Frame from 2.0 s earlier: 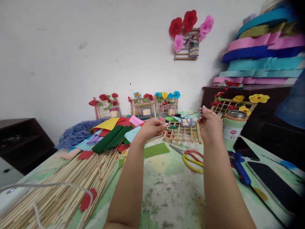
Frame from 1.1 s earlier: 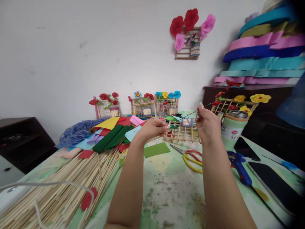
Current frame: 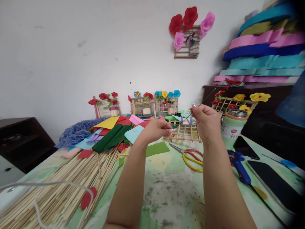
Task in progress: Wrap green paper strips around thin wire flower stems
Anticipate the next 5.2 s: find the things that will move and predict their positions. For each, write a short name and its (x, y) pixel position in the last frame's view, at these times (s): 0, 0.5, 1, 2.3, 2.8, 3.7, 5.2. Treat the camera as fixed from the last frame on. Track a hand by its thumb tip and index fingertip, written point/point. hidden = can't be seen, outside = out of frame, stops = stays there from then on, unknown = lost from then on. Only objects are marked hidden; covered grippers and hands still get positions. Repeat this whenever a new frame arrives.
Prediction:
thin wire stem wrapped in green paper: (192, 113) (193, 113) (195, 113) (184, 106) (184, 108) (183, 110) (186, 110)
left hand: (174, 132)/(172, 134) (181, 132)/(177, 137) (186, 135)/(183, 138) (187, 129)/(182, 134) (187, 129)/(183, 134) (187, 131)/(184, 136) (190, 134)/(184, 140)
right hand: (193, 106)/(194, 114) (197, 105)/(193, 107) (195, 106)/(198, 113) (182, 112)/(182, 115) (183, 110)/(182, 111) (183, 112)/(179, 116) (185, 109)/(182, 114)

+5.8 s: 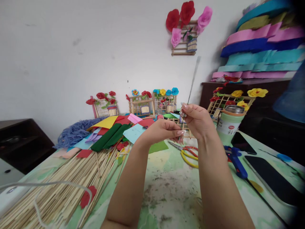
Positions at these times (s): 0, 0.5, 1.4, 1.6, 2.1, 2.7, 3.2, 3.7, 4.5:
thin wire stem wrapped in green paper: (187, 106) (194, 108) (194, 104) (192, 101) (193, 100) (203, 100) (201, 102) (192, 108) (196, 104)
left hand: (189, 134)/(182, 140) (190, 136)/(183, 142) (190, 132)/(185, 139) (191, 132)/(186, 138) (191, 131)/(185, 138) (191, 134)/(184, 140) (190, 133)/(183, 140) (190, 133)/(185, 140) (177, 128)/(174, 134)
right hand: (182, 106)/(187, 112) (190, 108)/(186, 114) (184, 114)/(191, 120) (182, 112)/(190, 118) (186, 109)/(190, 112) (191, 109)/(189, 115) (195, 106)/(186, 109) (186, 108)/(190, 114) (184, 103)/(189, 114)

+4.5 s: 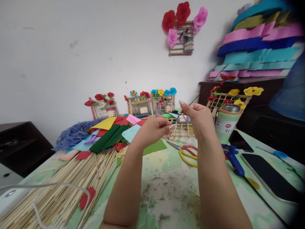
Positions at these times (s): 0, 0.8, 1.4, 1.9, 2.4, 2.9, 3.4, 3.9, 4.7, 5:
thin wire stem wrapped in green paper: (191, 104) (185, 101) (189, 104) (188, 104) (183, 104) (179, 105) (179, 98) (159, 113) (133, 113) (133, 111)
left hand: (173, 127)/(171, 133) (162, 129)/(159, 135) (164, 126)/(162, 131) (166, 127)/(162, 133) (168, 130)/(165, 133) (168, 128)/(163, 134) (170, 128)/(167, 133) (154, 108)/(157, 110) (131, 101)/(131, 108) (131, 101)/(132, 107)
right hand: (179, 103)/(185, 113) (178, 103)/(179, 110) (178, 105)/(177, 110) (179, 103)/(185, 114) (179, 110)/(177, 113) (174, 105)/(179, 111) (173, 107)/(173, 110) (160, 122)/(162, 126) (147, 132)/(150, 137) (143, 132)/(149, 133)

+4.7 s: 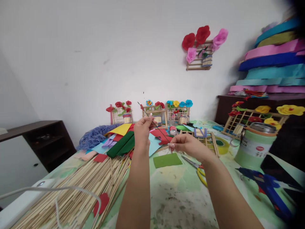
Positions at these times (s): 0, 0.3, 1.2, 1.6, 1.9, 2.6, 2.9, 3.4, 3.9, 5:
thin wire stem wrapped in green paper: (156, 125) (155, 122) (150, 123) (154, 120) (152, 114) (172, 112) (202, 124) (205, 126) (211, 123) (194, 123)
left hand: (155, 113)/(153, 119) (154, 113)/(154, 118) (141, 110)/(141, 116) (145, 110)/(143, 114) (157, 112)/(156, 115) (181, 123)/(177, 126) (207, 142)/(200, 147) (201, 146)/(195, 149) (193, 148)/(187, 150) (190, 146)/(185, 147)
right hand: (168, 145)/(171, 150) (164, 145)/(169, 146) (167, 140)/(170, 143) (173, 135)/(177, 140) (171, 136)/(175, 141) (181, 130)/(177, 129) (201, 119)/(195, 121) (205, 118)/(201, 122) (219, 116)/(213, 117) (187, 128)/(188, 135)

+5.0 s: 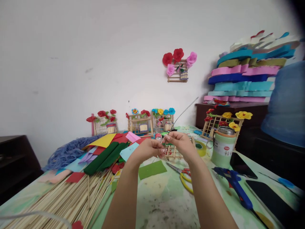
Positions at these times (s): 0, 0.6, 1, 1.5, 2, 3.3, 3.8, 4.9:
thin wire stem wrapped in green paper: (171, 130) (147, 136) (143, 135) (141, 135) (146, 136) (178, 126) (178, 134) (170, 133)
left hand: (168, 152)/(164, 153) (150, 129)/(147, 132) (146, 128)/(144, 130) (145, 128)/(143, 130) (129, 123)/(127, 125) (173, 138)/(170, 145) (176, 158)/(166, 161) (171, 154)/(165, 158)
right hand: (164, 136)/(166, 142) (154, 152)/(156, 159) (153, 152)/(156, 157) (153, 151)/(156, 159) (169, 143)/(170, 145) (173, 130)/(172, 133) (179, 129)/(179, 129) (169, 134)/(169, 135)

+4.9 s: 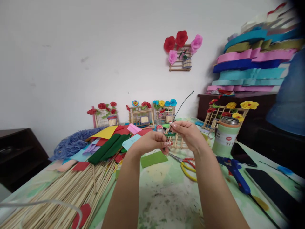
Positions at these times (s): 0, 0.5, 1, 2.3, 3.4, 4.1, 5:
thin wire stem wrapped in green paper: (172, 123) (179, 122) (176, 125) (182, 126) (186, 122) (187, 122) (184, 124)
left hand: (174, 144)/(167, 148) (175, 144)/(167, 147) (179, 144)/(168, 145) (175, 151)/(166, 150) (171, 152)/(163, 152) stops
right hand: (172, 125)/(171, 125) (177, 123)/(177, 123) (172, 129)/(174, 131) (177, 125)/(183, 128) (190, 118)/(188, 119) (187, 120)/(186, 121) (184, 121)/(183, 122)

